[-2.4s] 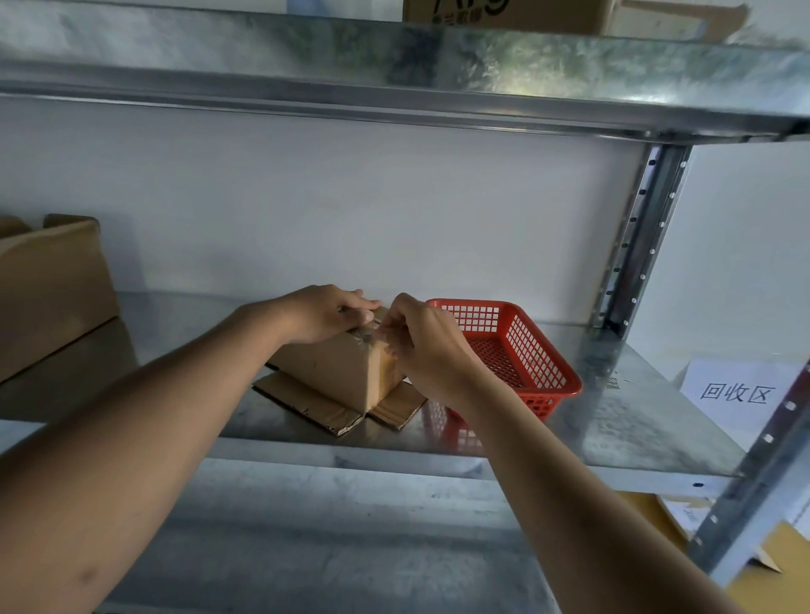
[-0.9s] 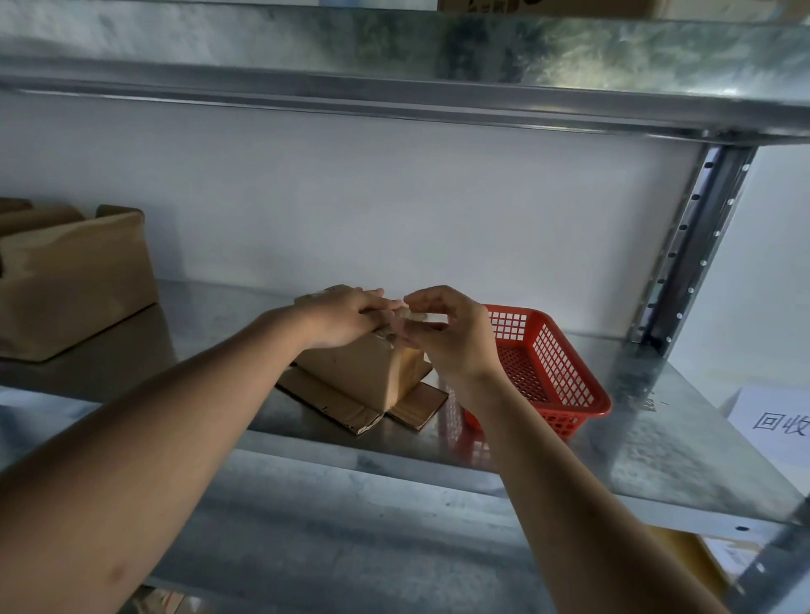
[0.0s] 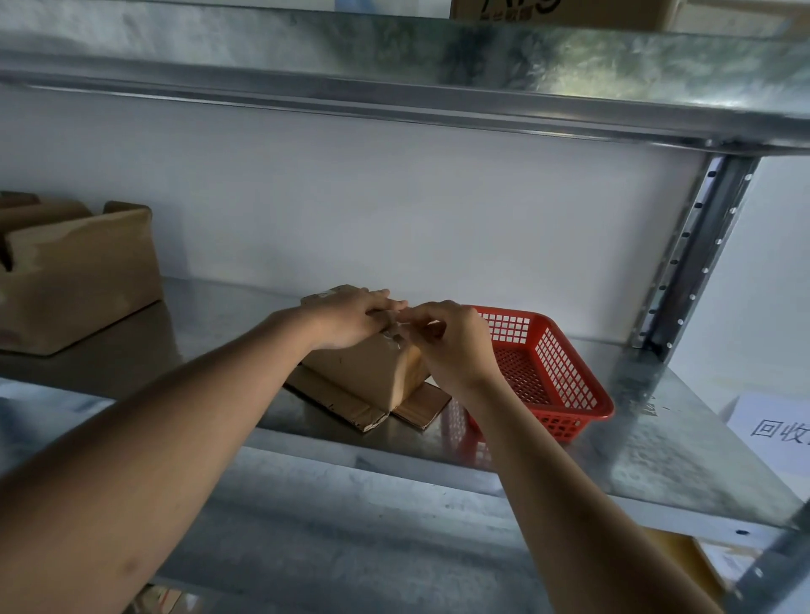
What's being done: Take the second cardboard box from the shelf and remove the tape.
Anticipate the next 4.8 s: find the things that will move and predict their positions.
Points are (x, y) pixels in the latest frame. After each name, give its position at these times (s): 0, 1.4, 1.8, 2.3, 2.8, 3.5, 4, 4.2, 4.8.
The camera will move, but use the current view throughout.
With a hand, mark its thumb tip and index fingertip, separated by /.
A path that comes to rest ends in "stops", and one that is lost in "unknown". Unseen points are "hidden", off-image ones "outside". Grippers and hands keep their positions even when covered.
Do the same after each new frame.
small cardboard box with white label: (367, 365) (365, 364) (374, 361) (386, 357) (388, 356) (388, 358) (387, 358) (390, 359) (368, 363)
crumpled strip of clear tape: (396, 324) (395, 331) (419, 315) (476, 373) (476, 372) (474, 382) (477, 375) stops
left hand: (397, 310)/(409, 303) (401, 313)/(407, 314) (398, 307)/(410, 302) (413, 306)/(420, 298) (414, 305)/(420, 298) (414, 305)/(422, 298) (414, 306)/(420, 297) (414, 306)/(420, 299) (377, 310)/(401, 304)
right hand: (404, 328)/(395, 316) (389, 340)/(395, 330) (436, 319)/(424, 311) (497, 352)/(485, 349) (477, 348)/(476, 351) (488, 378)/(473, 366) (473, 332)/(462, 327) (444, 335)/(438, 324) (414, 324)/(414, 326)

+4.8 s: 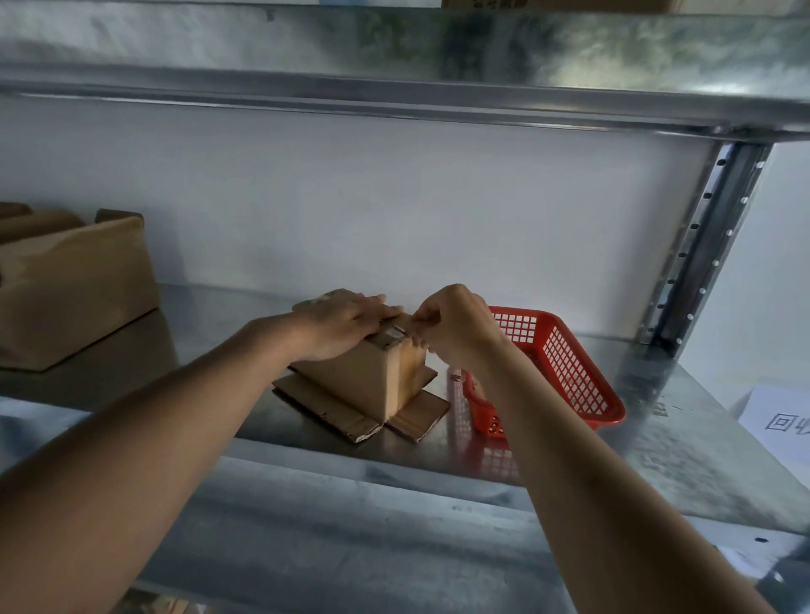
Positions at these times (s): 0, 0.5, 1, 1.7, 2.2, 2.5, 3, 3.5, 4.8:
small cardboard box with white label: (367, 370) (328, 371) (331, 371) (332, 368) (331, 368) (328, 368) (321, 369) stops
left hand: (375, 315)/(400, 308) (359, 317)/(373, 301) (357, 318)/(372, 302) (358, 316)/(373, 297) (357, 316)/(375, 298) (355, 317)/(373, 301) (344, 318)/(372, 305) stops
right hand: (412, 329)/(412, 331) (386, 319)/(388, 321) (396, 318)/(390, 330) (392, 322)/(396, 321) (412, 342)/(395, 346) (407, 340)/(394, 339) (397, 342)/(387, 346) (393, 346)/(384, 344) (384, 343)/(383, 342)

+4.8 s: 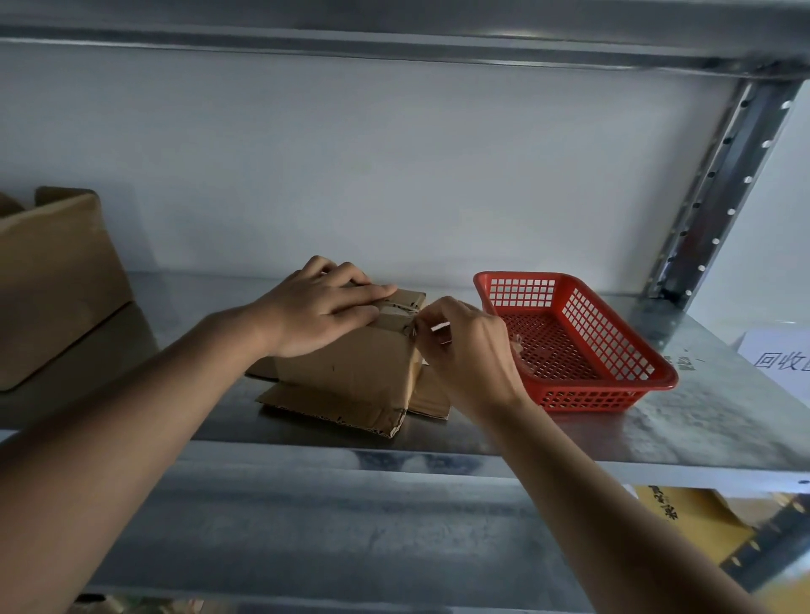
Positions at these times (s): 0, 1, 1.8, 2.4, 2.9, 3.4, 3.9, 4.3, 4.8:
small cardboard box with white label: (352, 361) (352, 363) (353, 364) (358, 363) (362, 363) (355, 354) (332, 357) (333, 368) (331, 373)
small piece of clear tape: hidden hidden hidden hidden hidden (372, 295) (365, 286) (328, 287) (332, 303)
right hand: (424, 324)/(421, 322) (425, 323)/(421, 314) (437, 317)/(436, 322) (425, 324)/(413, 317) (411, 284)/(401, 287) (395, 294)/(388, 295) (381, 282)/(378, 289) (349, 276)/(341, 260) (353, 290)/(329, 286)

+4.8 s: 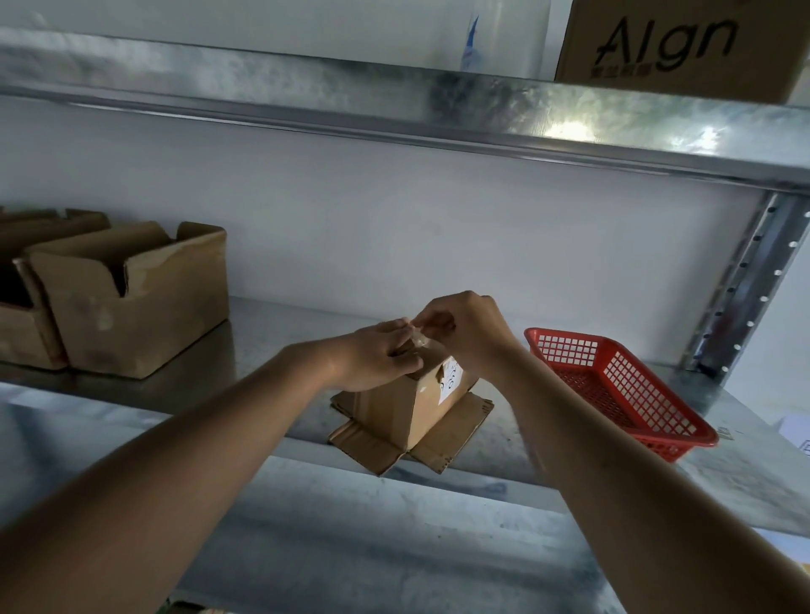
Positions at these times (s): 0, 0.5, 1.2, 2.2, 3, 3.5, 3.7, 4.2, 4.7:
small cardboard box with white label: (410, 396) (406, 390) (399, 383) (386, 381) (391, 380) (387, 379) (387, 377) (387, 374) (390, 371)
small piece of clear tape: (419, 337) (428, 330) (422, 325) (434, 332) (434, 329) (448, 332) (441, 329) (444, 335) (449, 346)
left hand: (423, 357)/(423, 324) (428, 365)/(418, 345) (414, 358)/(408, 348) (397, 359)/(398, 340) (432, 359)/(426, 336) (443, 356)/(420, 352) (437, 348)/(440, 328) (440, 347)/(437, 327) (442, 347)/(449, 326)
right hand: (437, 328)/(418, 323) (450, 328)/(438, 334) (424, 311)/(419, 305) (459, 327)/(437, 328) (442, 325)/(442, 330) (446, 320)/(464, 321) (444, 324)/(447, 324) (453, 332)/(452, 319) (458, 345)/(457, 339)

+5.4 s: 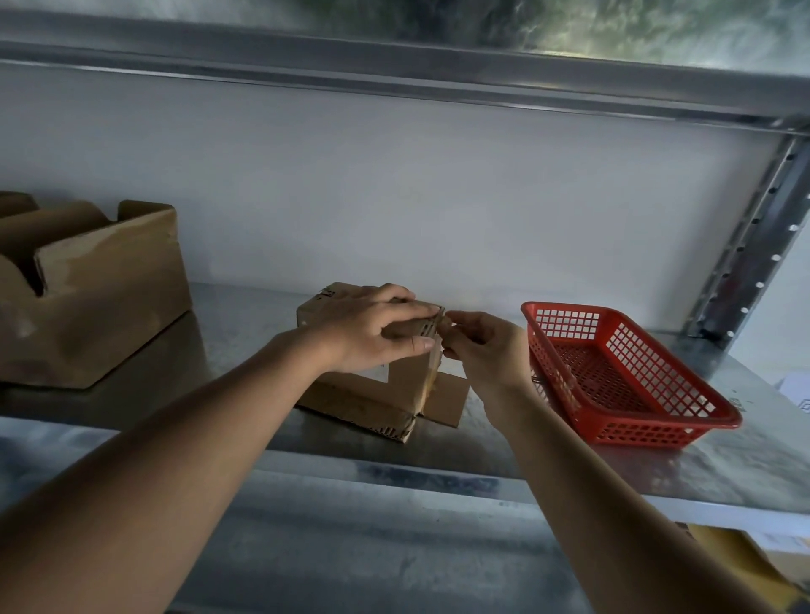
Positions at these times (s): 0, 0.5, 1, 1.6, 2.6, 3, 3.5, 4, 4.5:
small cardboard box with white label: (377, 363) (376, 364) (374, 363) (377, 360) (379, 358) (416, 366) (470, 369) (476, 371) (461, 375)
small piece of clear tape: (439, 333) (438, 338) (435, 346) (437, 341) (465, 333) (509, 310) hidden hidden hidden
left hand: (435, 338)/(438, 309) (435, 338)/(439, 308) (431, 338)/(437, 309) (431, 334)/(440, 306) (437, 331)/(440, 303) (488, 338)/(477, 314) (552, 344)/(527, 311) (558, 346)/(532, 313) (474, 363)/(430, 290)
right hand: (441, 324)/(444, 319) (447, 330)/(438, 325) (444, 336)/(439, 340) (445, 340)/(431, 344) (453, 338)/(474, 319) (537, 340)/(527, 348) (577, 343)/(583, 328) (580, 343)/(565, 338) (525, 328)/(518, 326)

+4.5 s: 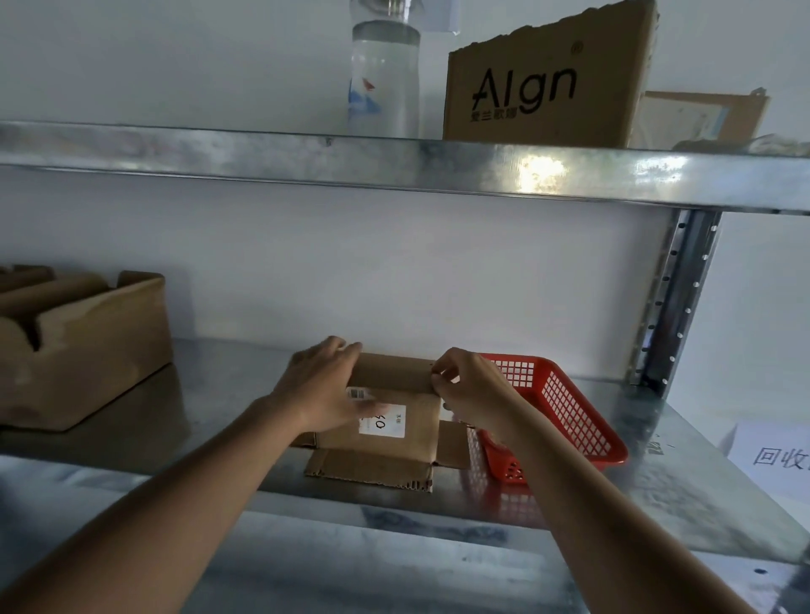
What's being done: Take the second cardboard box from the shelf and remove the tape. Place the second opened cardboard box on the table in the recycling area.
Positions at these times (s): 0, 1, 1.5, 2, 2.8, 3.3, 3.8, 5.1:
small cardboard box with white label: (380, 418) (354, 418) (339, 395) (333, 395) (331, 439) (321, 439) (319, 437) (310, 517)
left hand: (388, 406)/(360, 343) (325, 418)/(330, 384) (304, 380)/(263, 351) (278, 339)/(238, 303) (303, 410)/(293, 390) (300, 424)/(306, 396) (275, 427)/(280, 397) (231, 579)/(245, 442)
right hand: (435, 375)/(432, 374) (361, 390)/(373, 346) (386, 340)/(392, 325) (400, 340)/(413, 334) (355, 417)/(363, 411) (324, 426)/(337, 396) (354, 436)/(376, 419) (358, 549)/(415, 498)

